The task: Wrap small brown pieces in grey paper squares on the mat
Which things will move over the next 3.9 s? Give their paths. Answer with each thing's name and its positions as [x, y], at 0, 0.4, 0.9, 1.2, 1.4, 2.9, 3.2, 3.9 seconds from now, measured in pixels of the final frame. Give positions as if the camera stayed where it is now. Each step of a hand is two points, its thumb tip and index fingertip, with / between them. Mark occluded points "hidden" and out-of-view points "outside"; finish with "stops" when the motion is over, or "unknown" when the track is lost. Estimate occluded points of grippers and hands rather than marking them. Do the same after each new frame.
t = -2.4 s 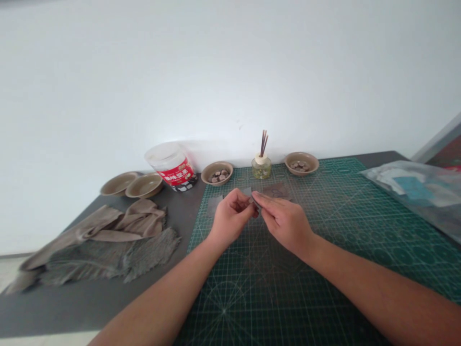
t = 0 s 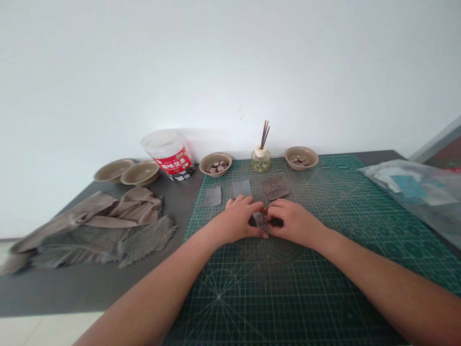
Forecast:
left hand: [269, 238]/[263, 218] [268, 239]/[266, 220] [259, 231]/[260, 217] stops

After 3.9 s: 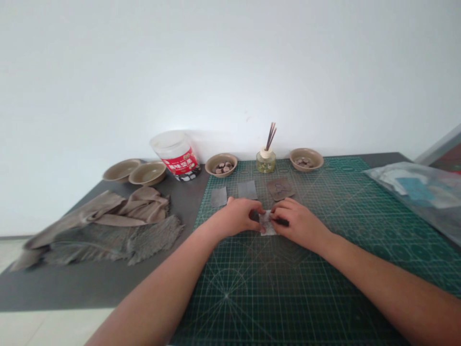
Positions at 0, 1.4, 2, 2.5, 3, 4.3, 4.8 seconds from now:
grey paper square: [267, 224] [268, 223] [269, 223] [272, 224] [285, 198] [282, 206] [293, 198]
small brown piece: [270, 217] [274, 222] [263, 200] [256, 198] [257, 200] [264, 203] [266, 202]
left hand: [265, 233]/[263, 217] [265, 233]/[262, 218] [263, 205]/[265, 204] [261, 202]/[261, 199] [261, 203]/[261, 201] [268, 208]/[266, 205] [269, 207]/[265, 204]
right hand: [274, 225]/[275, 227] [275, 230]/[276, 234] [264, 224]/[264, 197] [266, 241]/[268, 222] [278, 203]/[281, 197] [276, 212]/[285, 214] [283, 200]/[289, 202]

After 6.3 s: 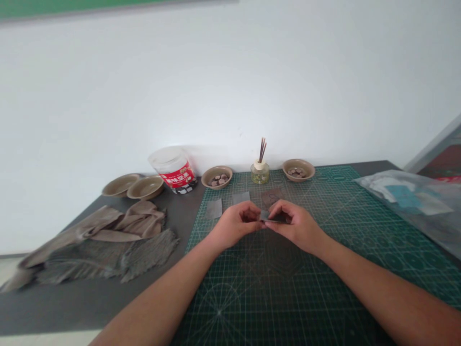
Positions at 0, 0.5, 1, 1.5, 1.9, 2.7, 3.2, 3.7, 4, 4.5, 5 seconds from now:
grey paper square: [268, 217] [269, 217] [274, 219] [274, 220] [274, 222] [273, 219] [274, 222] [274, 225] stops
right hand: [267, 225]/[271, 221] [270, 221]/[265, 209] [269, 224]/[266, 221] [269, 223]/[265, 223] [269, 226]/[265, 225] [270, 230]/[268, 214] [269, 229]/[264, 226] stops

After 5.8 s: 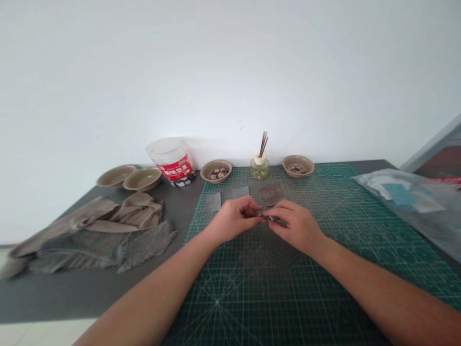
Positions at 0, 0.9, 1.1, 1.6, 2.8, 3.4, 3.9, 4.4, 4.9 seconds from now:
grey paper square: [275, 219] [279, 213] [280, 210] [277, 204] [277, 212] stops
right hand: [271, 220]/[264, 218] [274, 217]/[277, 215] [273, 216]/[278, 211] [271, 210]/[271, 195] [267, 213]/[266, 216] [267, 209]/[270, 215] [267, 211]/[267, 214] stops

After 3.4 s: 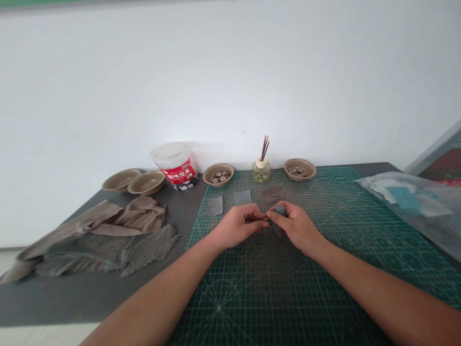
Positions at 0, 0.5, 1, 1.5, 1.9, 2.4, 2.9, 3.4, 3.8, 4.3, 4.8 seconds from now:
grey paper square: [279, 215] [278, 215] [278, 214] [278, 213] [278, 211] [278, 213] [276, 210] [271, 224] [276, 214] [273, 207] [267, 209]
small brown piece: [265, 219] [265, 217] [266, 216] [265, 214] [266, 216] [265, 214] [264, 218] [263, 216] [266, 215] [263, 204] [261, 212]
left hand: [268, 225]/[261, 226] [268, 222]/[263, 224] [269, 221]/[263, 223] [268, 220]/[262, 222] [268, 221]/[264, 223] [268, 221]/[262, 222] [269, 223]/[264, 216] [270, 221]/[268, 218] [271, 218]/[266, 217] [265, 210]/[260, 209] [264, 215]/[257, 215]
right hand: [269, 213]/[272, 219] [269, 214]/[269, 218] [271, 212]/[270, 214] [270, 213]/[269, 216] [269, 212]/[269, 213] [269, 211]/[269, 213] [267, 215]/[281, 199] [272, 208]/[269, 195] [270, 210]/[272, 212] [276, 212]/[266, 199] [274, 219]/[260, 202]

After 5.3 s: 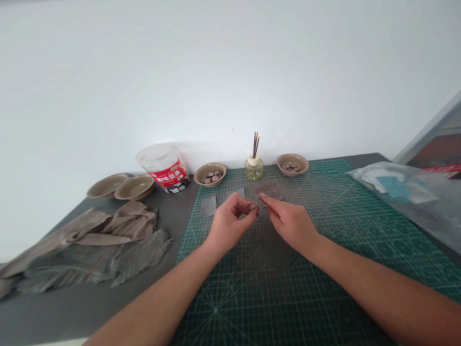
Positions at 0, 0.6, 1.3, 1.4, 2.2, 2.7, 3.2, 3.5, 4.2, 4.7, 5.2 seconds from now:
grey paper square: [263, 203] [254, 206] [265, 202] [267, 203] [265, 210] [258, 209] [254, 210] [255, 210] [262, 203] [258, 207] [265, 202]
small brown piece: [254, 207] [252, 214] [251, 202] [251, 200] [256, 209] [254, 211] [253, 217] [254, 218] [256, 207] [256, 215] [254, 207]
left hand: [258, 211]/[251, 210] [254, 215]/[249, 216] [255, 207]/[249, 206] [254, 206]/[249, 200] [261, 214]/[254, 213] [256, 214]/[252, 211] [257, 217]/[252, 212] [258, 213]/[252, 211] [258, 212]/[252, 212] [257, 214]/[251, 216] [258, 212]/[248, 211]
right hand: [270, 210]/[258, 196] [266, 218]/[250, 201] [269, 209]/[263, 200] [271, 209]/[270, 204] [265, 216]/[259, 208] [264, 215]/[252, 205] [265, 216]/[251, 206] [266, 214]/[251, 203] [270, 210]/[256, 196] [267, 215]/[251, 202] [272, 207]/[261, 194]

